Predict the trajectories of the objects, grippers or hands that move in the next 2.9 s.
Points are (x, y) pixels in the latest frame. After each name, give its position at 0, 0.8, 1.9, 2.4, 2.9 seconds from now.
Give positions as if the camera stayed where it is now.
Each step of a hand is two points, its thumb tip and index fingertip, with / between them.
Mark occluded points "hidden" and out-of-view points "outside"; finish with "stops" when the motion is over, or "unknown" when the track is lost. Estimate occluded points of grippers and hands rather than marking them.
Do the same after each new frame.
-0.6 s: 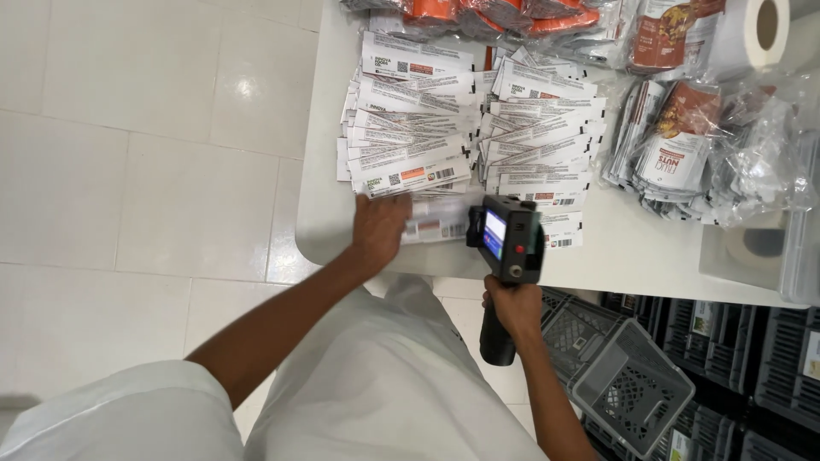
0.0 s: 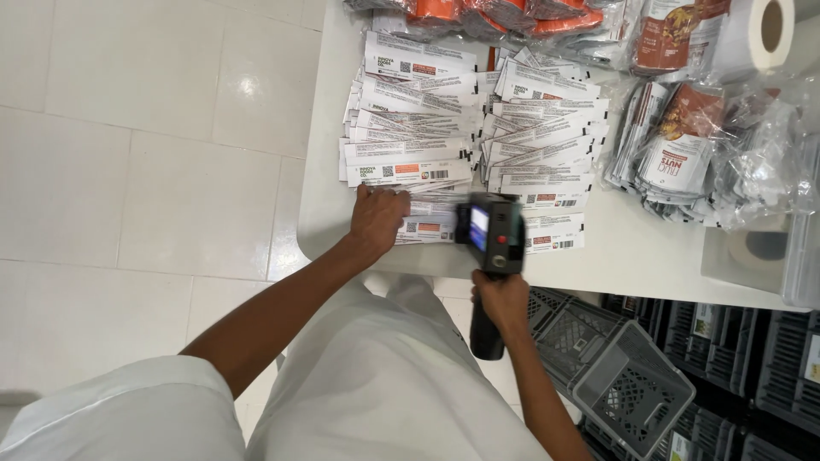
black handheld inkjet printer: (495, 238) (515, 243) (479, 239) (502, 245) (508, 246)
white printed sachet with orange label: (423, 205) (425, 151) hidden hidden hidden
white printed sachet with orange label: hidden (441, 215) (415, 161) hidden hidden
white printed sachet with orange label: hidden hidden hidden (425, 178) (408, 162)
left hand: (396, 220)/(398, 217) (426, 252)/(440, 184) (409, 201)/(415, 180) (394, 183)/(403, 165) (403, 213)/(402, 208)
right hand: (473, 277)/(475, 285) (484, 283)/(483, 286) (453, 279)/(454, 288) (471, 283)/(470, 291) (479, 283)/(474, 290)

